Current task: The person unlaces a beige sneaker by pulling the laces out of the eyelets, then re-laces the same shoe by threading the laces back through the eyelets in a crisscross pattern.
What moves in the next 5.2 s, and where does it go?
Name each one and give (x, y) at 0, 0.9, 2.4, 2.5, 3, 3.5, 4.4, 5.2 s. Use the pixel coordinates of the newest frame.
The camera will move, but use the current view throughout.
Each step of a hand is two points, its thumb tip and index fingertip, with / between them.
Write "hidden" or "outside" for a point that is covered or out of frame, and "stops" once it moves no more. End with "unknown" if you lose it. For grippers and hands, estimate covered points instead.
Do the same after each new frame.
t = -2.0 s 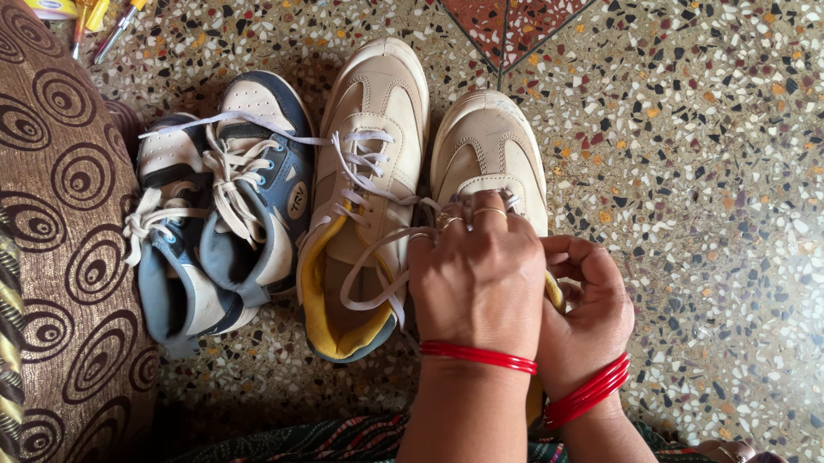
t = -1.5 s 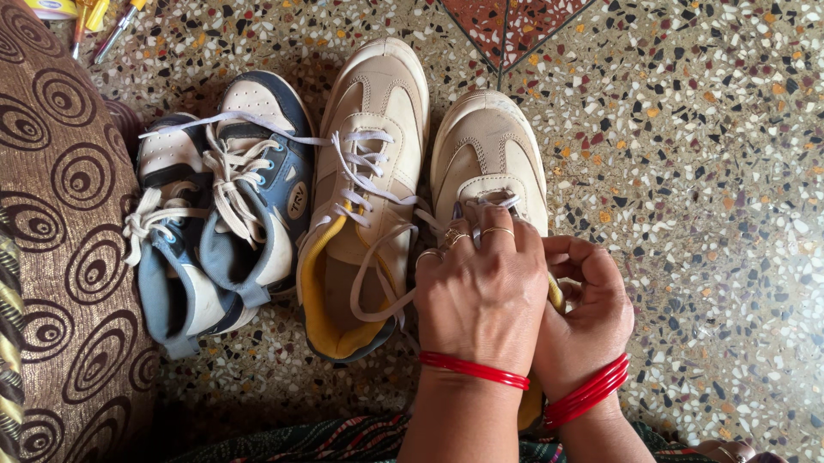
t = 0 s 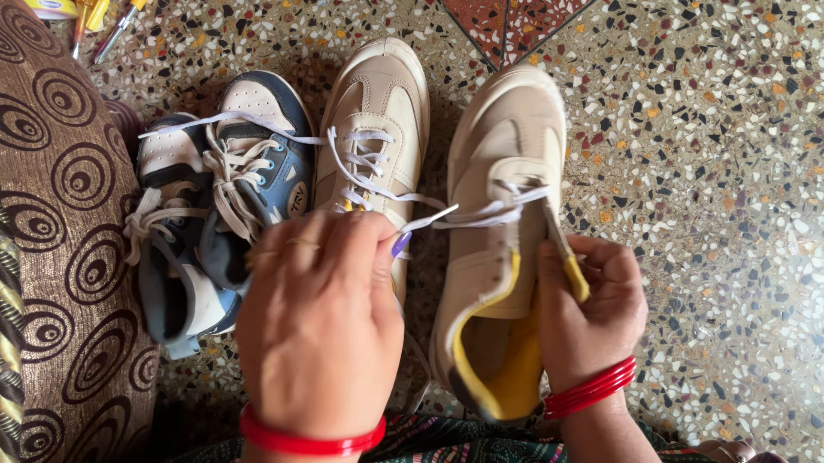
white shoelace: (470, 219) (500, 193) (522, 215) (522, 215) (513, 197) (529, 198) stops
left hand: (386, 242)/(379, 234) (482, 242)/(470, 210) (454, 278)/(450, 194) (452, 289)/(447, 200) (470, 293)/(460, 211) (484, 289)/(482, 218) (484, 283)/(485, 220) (483, 292)/(493, 221)
right hand: (544, 249)/(563, 238) (657, 217)/(613, 204) (722, 185)/(726, 181) (638, 212)/(646, 190) (503, 235)/(512, 200) (538, 219)/(545, 206) (530, 227)/(541, 206) (530, 235)/(536, 205)

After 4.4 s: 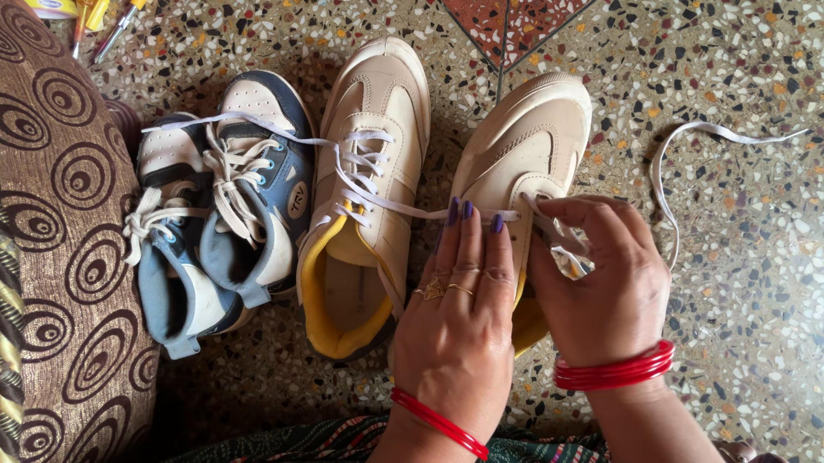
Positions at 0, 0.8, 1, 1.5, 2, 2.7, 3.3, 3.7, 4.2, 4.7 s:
beige sneaker with yellow lining: (519, 238) (520, 238) (521, 238) (502, 237) (514, 238) (525, 250) (527, 251) (525, 250) (509, 244) (524, 241)
white shoelace: (534, 203) (538, 203) (540, 205) (554, 206) (536, 200) (573, 213) (553, 205) (569, 210) (586, 201) (567, 212)
left hand: (491, 285)/(494, 221) (490, 294)/(501, 222) (486, 294)/(497, 220) (461, 279)/(469, 210) (494, 290)/(505, 219) (478, 287)/(494, 222) (492, 297)/(515, 226) (482, 287)/(500, 220) (467, 282)/(479, 215) (492, 290)/(513, 226)
right hand: (537, 229)/(550, 208) (537, 237)/(544, 207) (547, 236)/(549, 217) (624, 213)/(641, 200) (528, 234)/(536, 204) (668, 204)/(677, 199) (541, 231)/(550, 208) (597, 225)/(598, 217) (674, 202)/(698, 188) (535, 224)/(548, 198)

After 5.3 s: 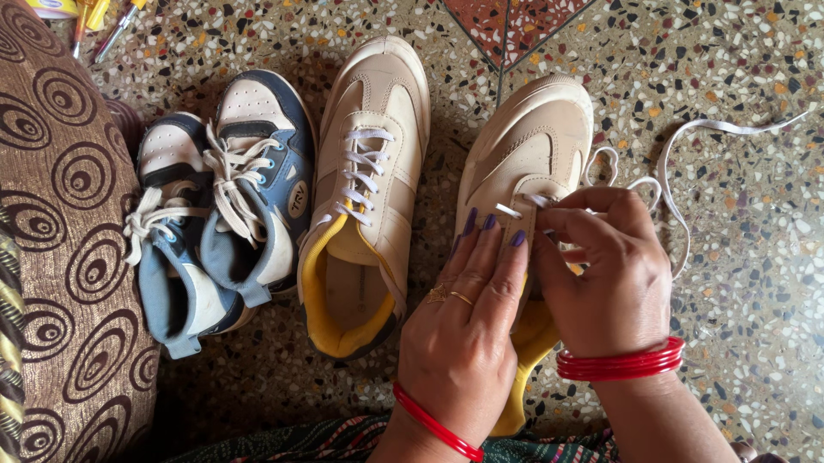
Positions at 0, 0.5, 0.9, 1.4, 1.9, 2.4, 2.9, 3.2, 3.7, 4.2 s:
beige sneaker with yellow lining: (524, 242) (495, 230) (514, 257) (517, 258) stops
white shoelace: (586, 186) (605, 188) (591, 205) (575, 213) (582, 207) (523, 202) (518, 201) (517, 203) (517, 204) (541, 206)
left hand: (495, 287)/(514, 226) (452, 278)/(468, 205) (459, 285)/(475, 214) (476, 282)/(478, 221) (479, 308)/(489, 220) (483, 295)/(486, 215) (476, 285)/(471, 200) (490, 297)/(472, 205) (494, 281)/(426, 206) (486, 281)/(423, 196)
right hand: (537, 232)/(540, 206) (627, 223)/(639, 222) (710, 191)/(713, 183) (557, 245)/(573, 215) (616, 217)/(621, 227) (556, 235)/(545, 217) (517, 235)/(530, 206) (516, 229)/(531, 210) (514, 235)/(522, 221) (567, 214)/(565, 213)

